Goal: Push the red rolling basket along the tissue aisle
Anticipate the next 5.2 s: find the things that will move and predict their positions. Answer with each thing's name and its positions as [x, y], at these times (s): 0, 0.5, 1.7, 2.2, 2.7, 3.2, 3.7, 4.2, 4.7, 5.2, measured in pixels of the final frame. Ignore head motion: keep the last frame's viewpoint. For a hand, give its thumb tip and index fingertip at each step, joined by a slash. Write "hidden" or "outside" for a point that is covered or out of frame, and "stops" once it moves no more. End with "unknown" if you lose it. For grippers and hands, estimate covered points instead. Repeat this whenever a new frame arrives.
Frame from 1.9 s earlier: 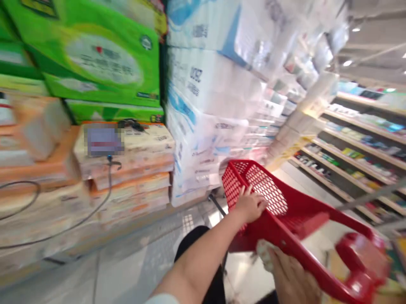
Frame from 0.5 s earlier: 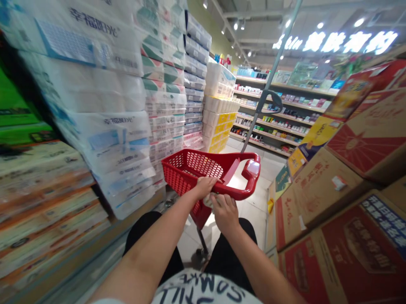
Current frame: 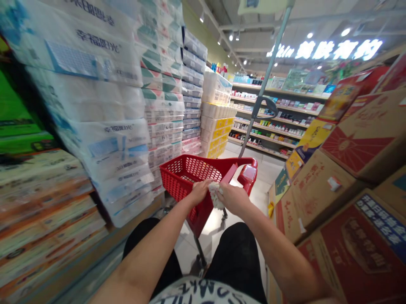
red shopping cart: [204, 184] [206, 178] [210, 186] [212, 182] stops
crumpled whitish cloth: [216, 194] [220, 196] [200, 180] [205, 183] hidden hidden hidden hidden hidden hidden
left hand: [209, 181]/[214, 180] [220, 189]/[223, 187] [199, 173]/[204, 183] [207, 178]/[204, 187] [210, 177]/[203, 181] [210, 179]/[204, 181] [213, 177]/[204, 183] [213, 177]/[205, 185] [210, 178]/[203, 183] [209, 181]/[204, 182]
right hand: [218, 193]/[221, 191] [233, 174]/[229, 172] [220, 171]/[221, 176] [218, 172]/[221, 176] [217, 168]/[219, 175] stops

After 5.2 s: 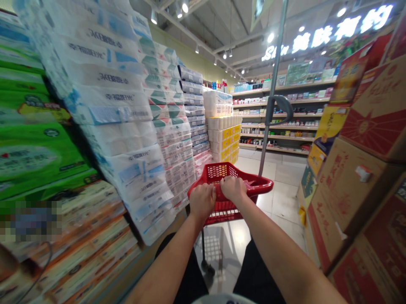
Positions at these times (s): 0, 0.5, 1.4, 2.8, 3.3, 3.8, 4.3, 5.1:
left hand: [215, 188]/[213, 191] [214, 190]/[211, 191] [214, 190]/[212, 192] [213, 189]/[211, 193] [212, 189]/[210, 194] [213, 193]/[211, 195] [206, 173]/[211, 170] [211, 189]/[207, 198]
right hand: [223, 178]/[225, 184] [223, 178]/[225, 185] [223, 179]/[225, 185] [223, 179]/[226, 185] [223, 180]/[225, 186] [222, 180]/[225, 186] [213, 179]/[212, 171] [213, 182]/[217, 186]

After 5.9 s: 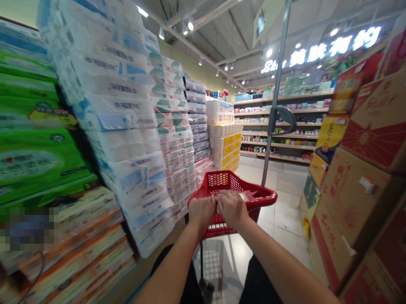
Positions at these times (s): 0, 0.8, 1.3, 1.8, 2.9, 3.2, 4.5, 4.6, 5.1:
red shopping cart: [223, 203] [222, 203] [222, 204] [220, 204] [215, 202] [215, 201] [212, 203] stops
crumpled whitish cloth: [218, 201] [223, 202] [223, 205] [222, 206] [224, 205] [228, 200] [226, 201] [225, 204] [227, 205]
left hand: [214, 197]/[210, 205] [213, 198]/[209, 207] [211, 199]/[207, 209] [209, 199]/[205, 208] [201, 195]/[197, 204] [200, 195]/[196, 203] [204, 194]/[202, 197] stops
right hand: [219, 197]/[218, 199] [225, 191]/[227, 198] [225, 194]/[226, 199] [225, 196]/[225, 199] [226, 199]/[223, 196] [229, 187]/[228, 191] [225, 190]/[226, 193] [226, 194]/[224, 193] [227, 195]/[226, 195]

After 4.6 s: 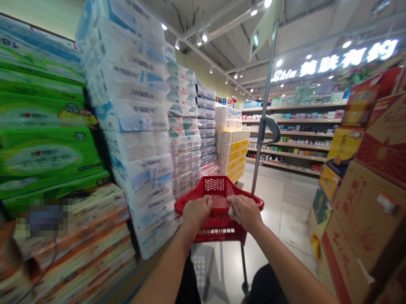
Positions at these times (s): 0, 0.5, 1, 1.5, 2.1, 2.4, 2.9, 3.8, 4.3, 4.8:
crumpled whitish cloth: [232, 210] [233, 212] [236, 212] [239, 214] [241, 214] [244, 216] [244, 215] [254, 210] [256, 202] [255, 200]
right hand: [233, 201]/[230, 199] [234, 202]/[232, 201] [233, 199]/[235, 203] [235, 200]/[238, 204] [240, 199]/[241, 203] [244, 203]/[242, 202] [245, 204]/[244, 203] [259, 201]/[256, 196] [252, 196]/[254, 200] [251, 196]/[253, 198]

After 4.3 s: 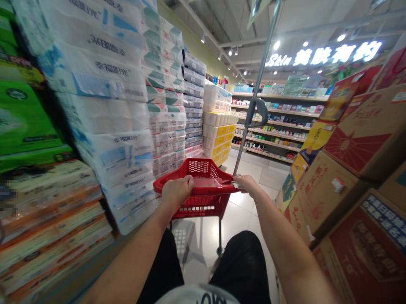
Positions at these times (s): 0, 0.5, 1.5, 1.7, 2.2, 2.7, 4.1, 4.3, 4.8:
crumpled whitish cloth: [236, 183] [234, 182] [228, 186] [226, 187] [216, 189] hidden [212, 191] [209, 183] [201, 186]
right hand: [233, 178]/[234, 182] [231, 178]/[233, 180] [227, 180]/[230, 188] [225, 180]/[227, 186] [218, 181]/[218, 184] unknown

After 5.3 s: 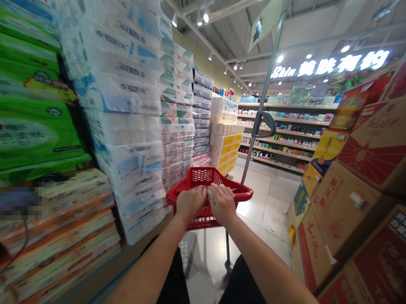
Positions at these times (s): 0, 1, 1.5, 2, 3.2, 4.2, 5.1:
red shopping cart: [206, 197] [208, 197] [210, 197] [212, 198] stops
crumpled whitish cloth: [210, 194] [218, 198] [205, 196] [203, 195] [200, 196] [197, 197] hidden
left hand: [206, 190]/[201, 192] [218, 194]/[218, 188] [205, 190]/[208, 183] [205, 183]/[202, 188] [201, 193]/[201, 188] [196, 199]/[198, 190] [195, 188]/[191, 196]
right hand: [210, 195]/[208, 188] [231, 184]/[228, 185] [229, 187]/[230, 195] [231, 188]/[232, 195] [234, 190]/[235, 197] [237, 191]/[238, 198] [237, 190]/[238, 197]

